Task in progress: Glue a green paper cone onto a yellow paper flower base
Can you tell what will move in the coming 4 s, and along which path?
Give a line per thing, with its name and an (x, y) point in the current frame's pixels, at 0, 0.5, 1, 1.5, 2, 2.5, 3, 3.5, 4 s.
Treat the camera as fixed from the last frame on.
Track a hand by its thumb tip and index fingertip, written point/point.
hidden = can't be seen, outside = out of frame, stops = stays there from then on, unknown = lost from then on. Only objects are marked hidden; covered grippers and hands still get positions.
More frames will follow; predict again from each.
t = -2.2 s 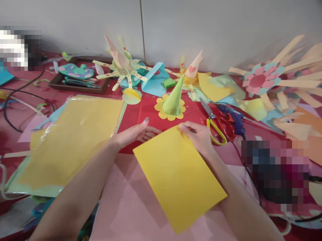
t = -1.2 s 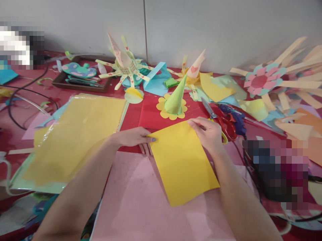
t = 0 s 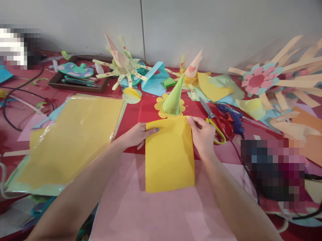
folded yellow paper sheet: (170, 155) (170, 152) (175, 150) (173, 147) (174, 146) (180, 137) (185, 131) (188, 128) (190, 127)
left hand: (159, 131)/(157, 135) (162, 136)/(164, 131) (161, 141)/(159, 147) (162, 142)/(163, 145) (163, 146)/(160, 153) (164, 141)/(159, 149) (158, 149)/(155, 150) (158, 141)/(150, 147) (157, 144)/(146, 148)
right hand: (188, 117)/(186, 119) (193, 117)/(189, 119) (198, 115)/(194, 118) (198, 115)/(193, 118) (203, 113)/(198, 116) (212, 111)/(208, 112) (225, 109)/(217, 112) (229, 108)/(219, 111) (231, 107)/(220, 111)

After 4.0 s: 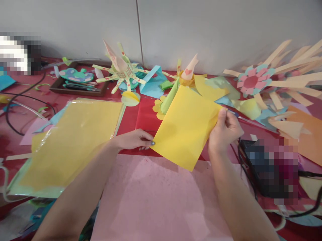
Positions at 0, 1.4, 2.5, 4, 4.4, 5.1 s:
folded yellow paper sheet: (187, 128) (165, 149) (178, 128) (179, 143) (168, 137) (142, 121)
left hand: (156, 145)/(145, 150) (154, 127)/(154, 139) (147, 128)/(155, 127) (175, 148)/(172, 169) (171, 148)/(170, 166) (149, 133)/(147, 128)
right hand: (225, 108)/(216, 112) (194, 116)/(190, 120) (220, 124)/(214, 121) (231, 133)/(222, 129) (226, 124)/(226, 124) (195, 141)/(192, 146)

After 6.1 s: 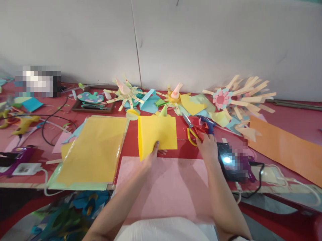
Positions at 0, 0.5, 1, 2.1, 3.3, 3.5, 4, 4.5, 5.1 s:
folded yellow paper sheet: (157, 134) (158, 135) (157, 134) (151, 133) (151, 134) (154, 134) (162, 133) (162, 138) (167, 147)
scissors with yellow and red handles: (192, 129) (192, 131) (193, 130) (193, 134) (196, 132) (199, 134) stops
left hand: (160, 140)/(164, 149) (160, 140)/(165, 150) (160, 140)/(165, 150) (159, 140)/(162, 148) (160, 140)/(163, 148) (162, 141)/(164, 150) (149, 140)/(141, 131) (142, 144)/(138, 137) (140, 152)/(139, 152)
right hand: (198, 138)/(198, 134) (192, 136)/(197, 130) (191, 133)/(196, 133) (192, 137)/(197, 135) (194, 133)/(192, 133) (180, 140)/(176, 141) (182, 144)/(183, 147) (180, 148)/(183, 151) (185, 147)/(184, 151)

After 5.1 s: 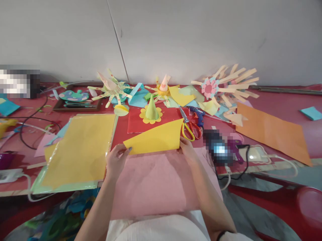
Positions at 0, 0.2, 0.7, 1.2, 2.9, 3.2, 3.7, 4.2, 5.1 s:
folded yellow paper sheet: (157, 139) (157, 141) (158, 152) (158, 170) (160, 151) (160, 151) (161, 153) (158, 146) (157, 147)
left hand: (130, 147)/(128, 147) (127, 154)/(130, 153) unknown
right hand: (175, 138)/(174, 142) (174, 141)/(171, 140) (178, 146)/(178, 146) (180, 150)/(180, 148) (199, 145)/(201, 135) (192, 142)/(188, 135) (189, 149)/(186, 145) (185, 150)/(184, 147) (184, 145)/(187, 150)

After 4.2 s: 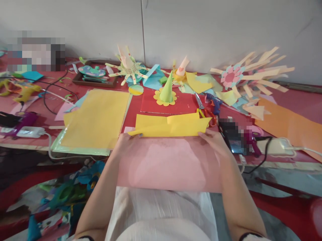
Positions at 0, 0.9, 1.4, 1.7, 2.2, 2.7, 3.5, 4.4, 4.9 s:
left hand: (141, 134)/(140, 133) (147, 135)/(159, 124) (163, 136)/(167, 128) (164, 136)/(166, 129) (163, 136)/(164, 129) stops
right hand: (198, 132)/(195, 131) (196, 128)/(198, 134) (196, 126)/(198, 126) (195, 124)/(198, 128) (197, 122)/(198, 124) (200, 120)/(201, 122) (194, 123)/(198, 126) stops

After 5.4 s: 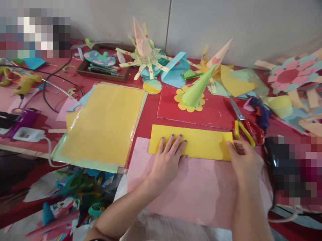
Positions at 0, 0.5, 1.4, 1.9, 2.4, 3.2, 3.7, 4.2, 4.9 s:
right hand: (229, 140)/(230, 142) (229, 140)/(229, 142) (228, 140)/(230, 142) (227, 139)/(229, 142) (215, 141)/(216, 133) (190, 149)/(190, 133) (195, 148)/(190, 133) (243, 138)/(237, 134) (230, 137)/(230, 145)

